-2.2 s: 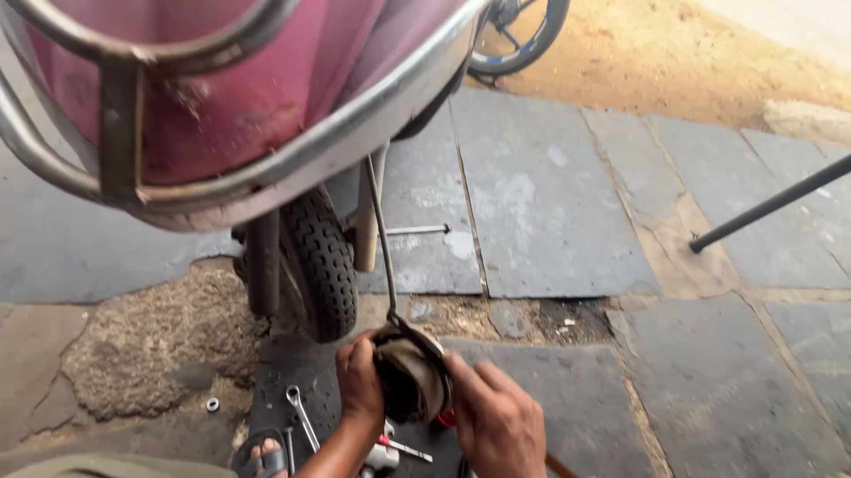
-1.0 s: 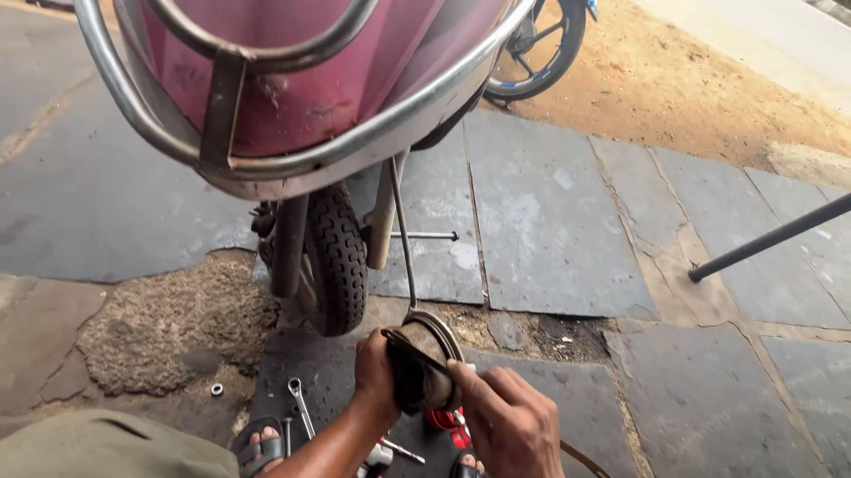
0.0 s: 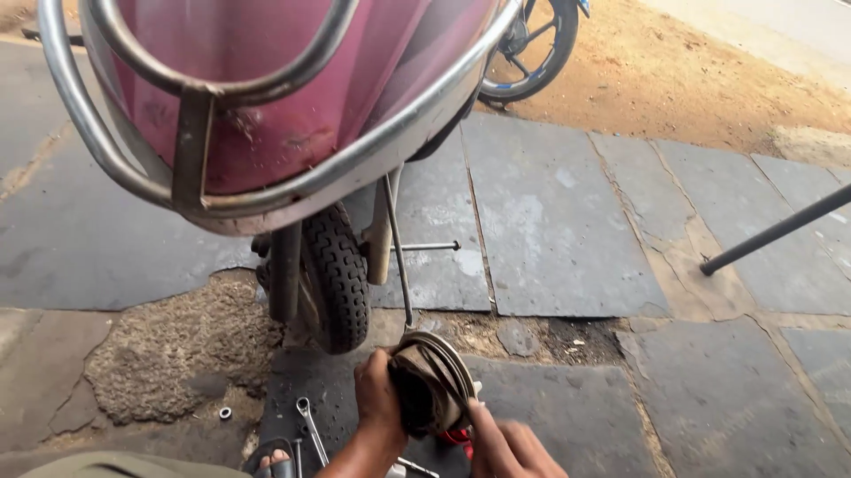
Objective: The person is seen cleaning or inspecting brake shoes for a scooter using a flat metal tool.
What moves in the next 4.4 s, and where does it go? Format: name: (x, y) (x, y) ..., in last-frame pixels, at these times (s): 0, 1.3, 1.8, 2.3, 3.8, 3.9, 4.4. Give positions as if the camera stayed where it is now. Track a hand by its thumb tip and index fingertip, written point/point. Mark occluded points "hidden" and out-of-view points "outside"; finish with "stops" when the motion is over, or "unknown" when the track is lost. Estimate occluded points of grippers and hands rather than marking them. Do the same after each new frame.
round drum brake plate with brake shoes: (429, 384) hidden hidden (389, 361) (394, 376) (392, 377) (400, 369)
black and yellow hacksaw blade: (481, 420) (595, 386) (559, 389) (495, 385) (452, 395) (457, 382) (457, 389)
right hand: (478, 423)/(479, 395) (584, 395)/(589, 378) (568, 391)/(583, 378) (508, 382)/(518, 364) (439, 393)/(437, 353) (436, 390)/(435, 349) (448, 387)/(435, 352)

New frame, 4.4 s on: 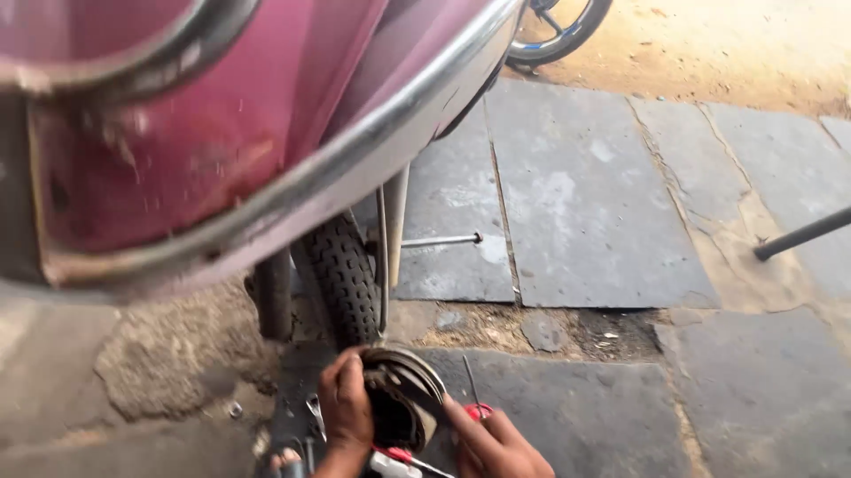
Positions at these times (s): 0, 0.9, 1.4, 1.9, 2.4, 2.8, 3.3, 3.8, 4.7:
round drum brake plate with brake shoes: (402, 396) (403, 398) (402, 394) (404, 405) (407, 405) (404, 397) (406, 405) (409, 406) (434, 425)
black and yellow hacksaw blade: (465, 432) (465, 446) (471, 426) (472, 435) (479, 428) (476, 415) (471, 446) (468, 452) (591, 430)
left hand: (347, 350)/(370, 345) (352, 355)/(374, 353) (354, 356)/(377, 356) (353, 361)/(377, 356) (357, 359)/(372, 351) (358, 358)/(373, 354) (355, 359)/(371, 352) (352, 359)/(372, 351) (395, 395)/(396, 388)
right hand: (455, 426)/(441, 385) (459, 442)/(454, 403) (460, 439)/(456, 398) (459, 435)/(444, 382) (452, 421)/(427, 374) (452, 426)/(422, 374) (450, 435)/(427, 386) (464, 449)/(441, 399) (592, 400)/(586, 386)

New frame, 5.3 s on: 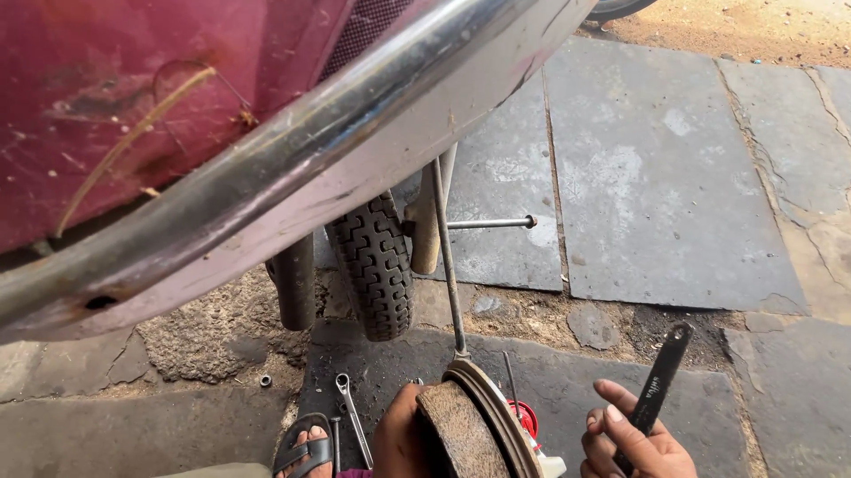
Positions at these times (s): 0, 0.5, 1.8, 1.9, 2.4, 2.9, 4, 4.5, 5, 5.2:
round drum brake plate with brake shoes: (476, 428) (449, 429) (428, 410) (450, 440) (437, 445) (440, 421) (447, 418) (448, 420) (448, 422) (445, 412)
black and yellow hacksaw blade: (636, 436) (537, 464) (500, 461) outside outside outside outside outside outside outside
left hand: (436, 402)/(438, 393) (394, 390)/(402, 380) (427, 450)/(416, 416) outside/(432, 453) outside/(421, 466) outside/(426, 456) outside/(432, 460) outside/(431, 451) outside/(427, 456) outside/(428, 455)
right hand: (614, 415)/(602, 391) (508, 469)/(496, 422) (505, 452)/(500, 434) (572, 473)/(565, 451) outside/(535, 458) (501, 471)/(509, 421) outside/(504, 425) outside/(509, 448) (508, 465)/(511, 424) outside/(504, 421)

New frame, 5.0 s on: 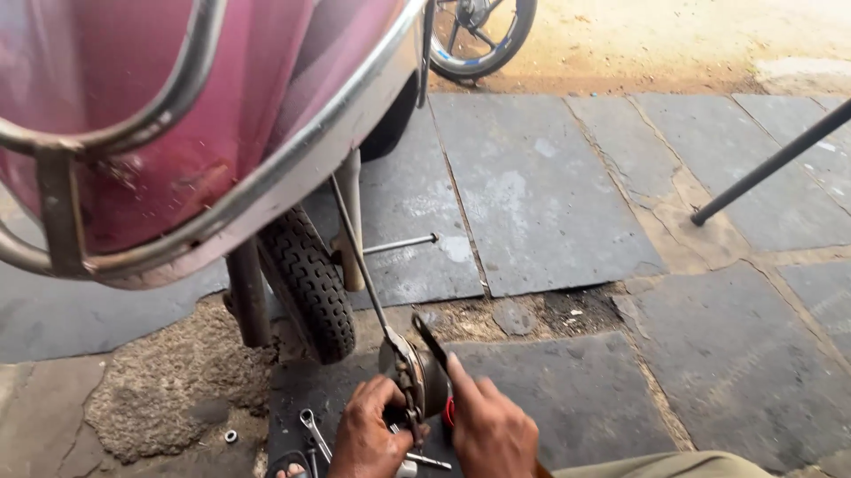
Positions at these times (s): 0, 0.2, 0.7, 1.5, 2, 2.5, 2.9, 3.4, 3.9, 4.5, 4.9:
black and yellow hacksaw blade: (479, 398) (483, 396) (480, 409) (480, 406) (457, 390) (503, 402) (476, 409) (469, 389) (461, 409) (466, 397) (471, 403)
left hand: (422, 429)/(402, 409) (425, 430)/(402, 408) (422, 427)/(404, 406) (438, 416)/(409, 397) (417, 412)/(383, 392) unknown
right hand: (461, 389)/(455, 356) (463, 406)/(451, 356) (474, 409)/(459, 360) (477, 398)/(466, 359) (453, 396)/(449, 360) (508, 387)/(507, 373) (478, 420)/(482, 373) (471, 407)/(465, 362) (479, 427)/(469, 392) (481, 407)/(475, 394) (486, 402)/(483, 398)

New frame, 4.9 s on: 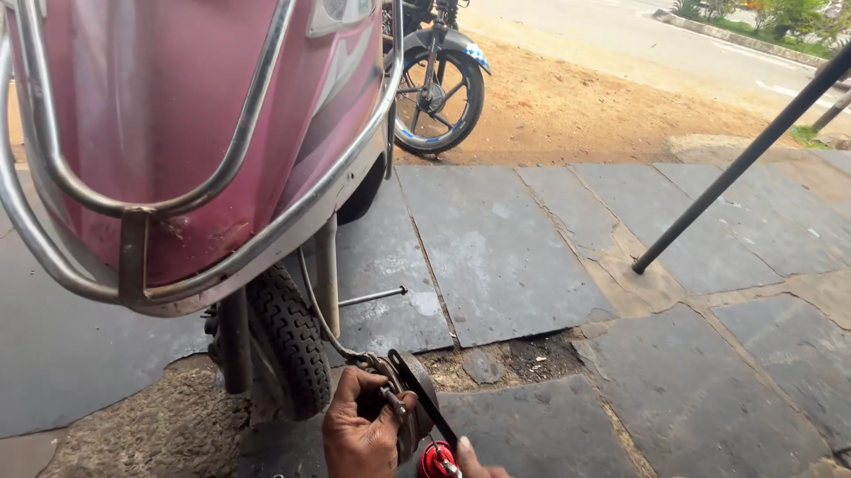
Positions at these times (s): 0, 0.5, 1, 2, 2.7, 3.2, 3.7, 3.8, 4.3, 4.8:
round drum brake plate with brake shoes: (403, 396) (406, 396) (393, 391) (379, 381) (395, 400) (388, 403) (396, 410) (397, 399) (397, 404) (384, 405)
black and yellow hacksaw blade: (452, 442) (454, 397) (461, 435) (446, 405) (448, 403) (446, 443) (447, 402) (450, 424) (437, 409) (447, 435)
left hand: (413, 390)/(390, 386) (411, 375)/(388, 375) (399, 355)/(377, 359) (379, 353)/(359, 359) (399, 380)/(379, 378) (399, 384)/(378, 381) (407, 404)/(386, 398) (402, 404)/(383, 396) (404, 424)/(391, 410) (418, 431)/(394, 410)
right hand: (466, 441)/(463, 437) (458, 421)/(454, 385) (450, 404)/(451, 377) (453, 415)/(451, 392) (452, 413)/(453, 384) (454, 441)/(452, 411) (450, 411)/(449, 381) (459, 428)/(456, 398) (447, 428)/(441, 392) (450, 446)/(447, 415)

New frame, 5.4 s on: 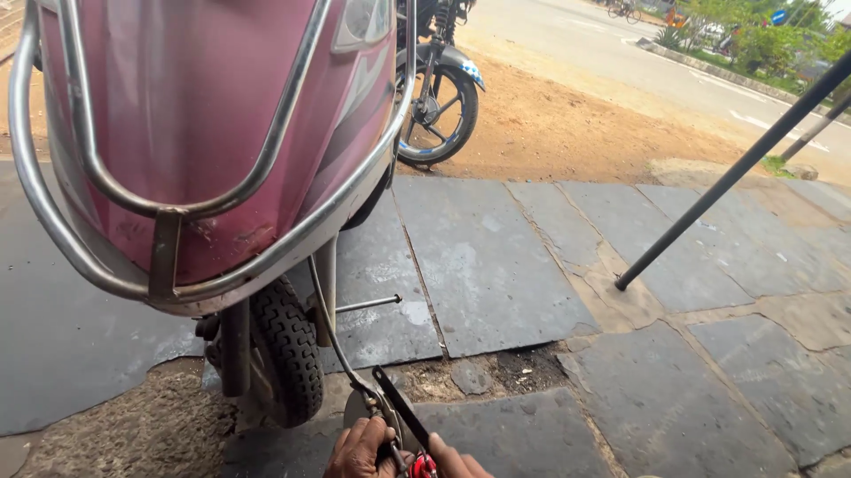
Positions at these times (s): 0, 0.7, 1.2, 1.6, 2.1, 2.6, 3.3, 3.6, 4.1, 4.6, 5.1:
round drum brake plate with brake shoes: (375, 421) (365, 436) (384, 429) (391, 433) (397, 426) (384, 427) (391, 428) (390, 430) (392, 433) (389, 428) (399, 420)
black and yellow hacksaw blade: (436, 453) (429, 458) (439, 421) (450, 456) (442, 430) (442, 465) (451, 444) (444, 459) (446, 427) (443, 460) (447, 423)
left hand: (408, 457)/(391, 428) (373, 455)/(367, 445) (399, 470)/(390, 444) (404, 462)/(391, 434) (407, 445)/(393, 429) (405, 444)/(386, 424) (402, 449)/(392, 434) (403, 450)/(391, 430) (407, 460)/(391, 438) (405, 450)/(387, 428) (404, 440)/(392, 427)
right hand: (440, 450)/(435, 419) (415, 447)/(411, 417) (430, 419)/(421, 397) (443, 444)/(434, 415) (449, 457)/(442, 419) (444, 457)/(441, 423) (451, 449)/(444, 408) (447, 460)/(440, 417) (439, 437)/(430, 400) (449, 464)/(441, 425) (447, 439)/(437, 402)

